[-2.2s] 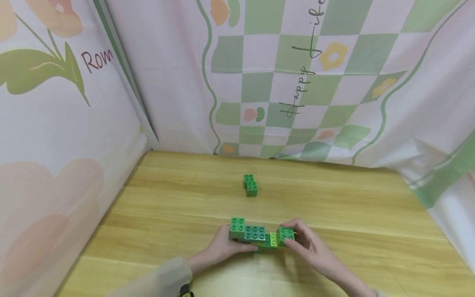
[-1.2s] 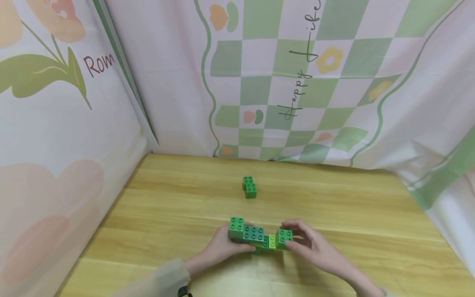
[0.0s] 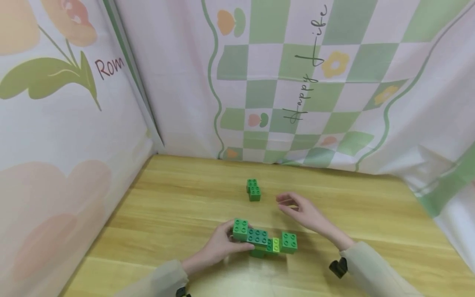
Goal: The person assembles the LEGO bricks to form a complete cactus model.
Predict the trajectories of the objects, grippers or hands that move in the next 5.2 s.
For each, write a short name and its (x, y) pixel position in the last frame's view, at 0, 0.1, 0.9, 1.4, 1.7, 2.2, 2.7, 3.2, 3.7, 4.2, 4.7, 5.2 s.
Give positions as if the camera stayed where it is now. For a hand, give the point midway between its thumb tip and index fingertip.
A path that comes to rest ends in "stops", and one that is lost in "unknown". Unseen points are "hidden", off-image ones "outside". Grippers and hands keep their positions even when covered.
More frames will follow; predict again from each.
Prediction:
green 2x2 brick: (255, 194) (255, 194) (255, 194) (255, 193) (256, 194) (264, 197) (269, 203) (267, 217) (264, 226) (262, 229) stops
right hand: (288, 203) (286, 201) (270, 192) (268, 192) (269, 192) (277, 197) (281, 203) (279, 216) (275, 226) (272, 229) stops

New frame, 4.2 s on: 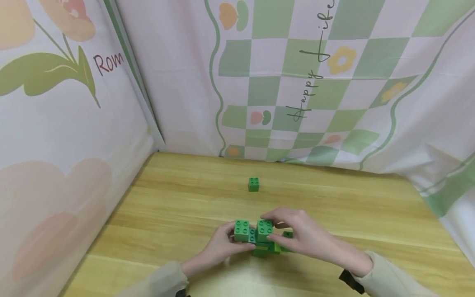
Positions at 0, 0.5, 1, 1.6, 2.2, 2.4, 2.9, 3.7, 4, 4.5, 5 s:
right hand: (275, 229) (274, 231) (274, 232) (272, 232) (272, 233) (273, 233) (273, 234) (281, 204) (279, 192) (275, 184) (268, 181)

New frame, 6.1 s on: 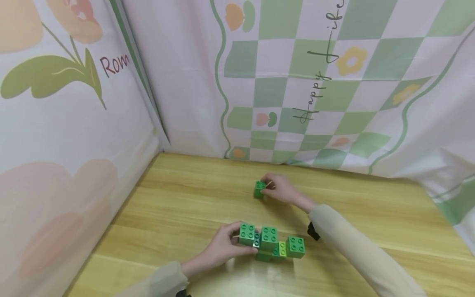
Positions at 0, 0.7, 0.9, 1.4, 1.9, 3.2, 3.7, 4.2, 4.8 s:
green 2x2 brick: (260, 189) (267, 196) (269, 199) (273, 210) (278, 216) (272, 229) stops
right hand: (271, 187) (278, 194) (279, 198) (285, 208) (290, 214) (284, 229) (283, 231) stops

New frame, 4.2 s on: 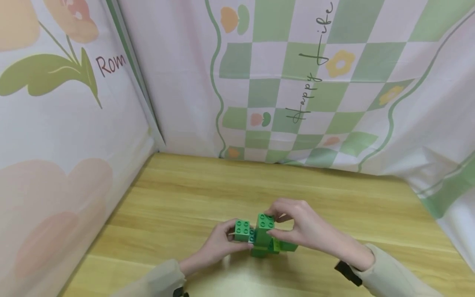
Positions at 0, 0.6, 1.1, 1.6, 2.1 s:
right hand: (277, 227) (277, 228) (279, 225) (292, 233) (294, 246)

